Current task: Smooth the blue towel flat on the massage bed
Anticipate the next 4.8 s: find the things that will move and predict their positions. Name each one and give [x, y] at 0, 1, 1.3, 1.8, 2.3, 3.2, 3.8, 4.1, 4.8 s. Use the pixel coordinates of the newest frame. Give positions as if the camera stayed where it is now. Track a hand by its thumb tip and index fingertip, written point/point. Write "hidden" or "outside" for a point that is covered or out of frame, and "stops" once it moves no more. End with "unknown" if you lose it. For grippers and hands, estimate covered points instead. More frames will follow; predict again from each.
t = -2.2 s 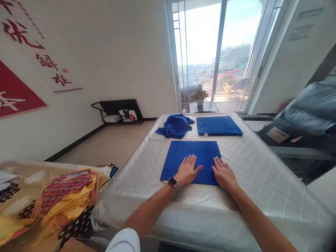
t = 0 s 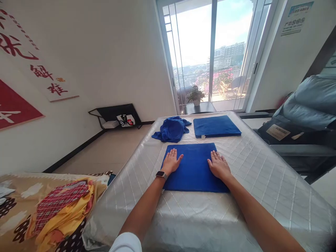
left hand: [183, 155]/[177, 150] [177, 156]/[171, 150] [177, 156]/[171, 151] [209, 152]/[206, 145] [200, 149]/[196, 144] [218, 150]/[214, 144] [179, 150]/[172, 146] stops
right hand: [209, 160]/[212, 152] [208, 150]/[210, 144] [208, 150]/[211, 144] [208, 151]/[210, 144] [208, 150]/[211, 144] [210, 153]/[210, 145] [208, 150]/[211, 144] [209, 150]/[212, 144] [209, 160]/[213, 152]

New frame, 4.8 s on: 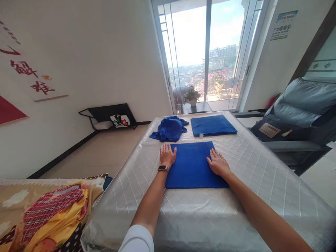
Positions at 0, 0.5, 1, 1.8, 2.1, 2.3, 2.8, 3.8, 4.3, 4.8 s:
left hand: [176, 148]/[170, 144] [216, 154]/[213, 148] [178, 156]/[171, 150] [175, 157]/[168, 152] [188, 162]/[185, 155] [216, 170]/[211, 158] [178, 172]/[173, 162] [175, 176]/[166, 167] [209, 193]/[207, 176] [172, 191]/[167, 179]
right hand: [207, 158]/[211, 150] [209, 160]/[209, 150] [207, 158]/[210, 150] [210, 169]/[212, 160] [209, 169]/[212, 159] [212, 170]/[212, 160] [209, 169]/[212, 160] [216, 183]/[214, 172] stops

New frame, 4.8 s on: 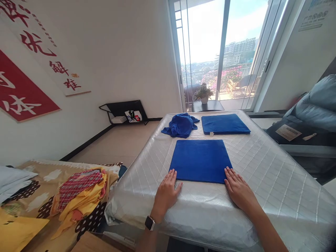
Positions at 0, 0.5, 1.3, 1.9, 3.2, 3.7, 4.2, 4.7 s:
left hand: [181, 183]/[177, 171] [177, 181]/[178, 178] [232, 167]/[229, 159] [193, 158]/[186, 151] [184, 160]/[177, 153] [198, 164]/[197, 155] [218, 154]/[213, 147] [186, 147]/[179, 144]
right hand: [225, 180]/[224, 170] [224, 168]/[221, 159] [220, 162]/[218, 153] [218, 159]/[219, 152] [216, 152]/[218, 146] stops

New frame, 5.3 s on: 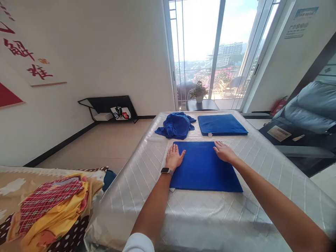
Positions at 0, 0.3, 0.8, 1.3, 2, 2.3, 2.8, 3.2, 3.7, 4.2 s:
left hand: [185, 151]/[176, 146] [185, 151]/[177, 146] [184, 151]/[174, 146] [226, 148]/[222, 143] [187, 146]/[180, 142] [188, 146]/[180, 142] [187, 146]/[180, 142] [185, 145]/[181, 139] [224, 154]/[220, 148] [185, 155]/[177, 149]
right hand: [215, 148]/[215, 143] [215, 148]/[216, 142] [216, 148]/[216, 143] [217, 151]/[216, 143] [216, 148]/[217, 143] [216, 148]/[217, 142] [216, 151]/[218, 145] [216, 155]/[219, 148] [219, 158]/[218, 149] [216, 155]/[219, 149]

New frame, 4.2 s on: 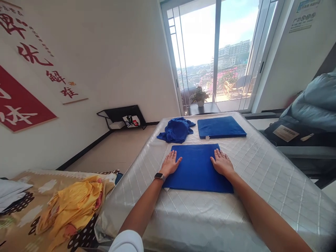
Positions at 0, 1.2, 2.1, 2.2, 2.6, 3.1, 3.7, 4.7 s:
left hand: [181, 157]/[176, 151] [179, 157]/[173, 151] [181, 170]/[176, 161] [181, 172]/[175, 162] [181, 171]/[175, 162] [208, 179]/[201, 167] [182, 182]/[177, 169] [197, 180]/[193, 167]
right hand: [211, 157]/[215, 150] [211, 167]/[216, 158] [213, 167]/[216, 159] [212, 167]/[216, 159] [215, 181]/[217, 169] [217, 185]/[218, 173] [217, 185]/[218, 173] [213, 165]/[215, 156]

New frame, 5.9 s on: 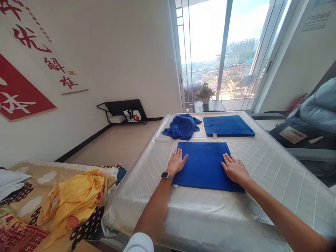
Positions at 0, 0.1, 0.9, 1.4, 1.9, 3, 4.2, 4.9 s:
left hand: [187, 156]/[181, 150] [187, 156]/[181, 150] [193, 155]/[187, 149] [226, 150]/[222, 144] [188, 145]/[182, 141] [186, 145]/[180, 140] [190, 151]/[183, 147] [188, 152]/[181, 147]
right hand: [222, 163]/[223, 155] [223, 159]/[223, 151] [218, 149]/[221, 144] [221, 151]/[221, 144] [218, 149]/[221, 143] [218, 155]/[223, 149] [218, 155]/[223, 149] [220, 165]/[224, 156]

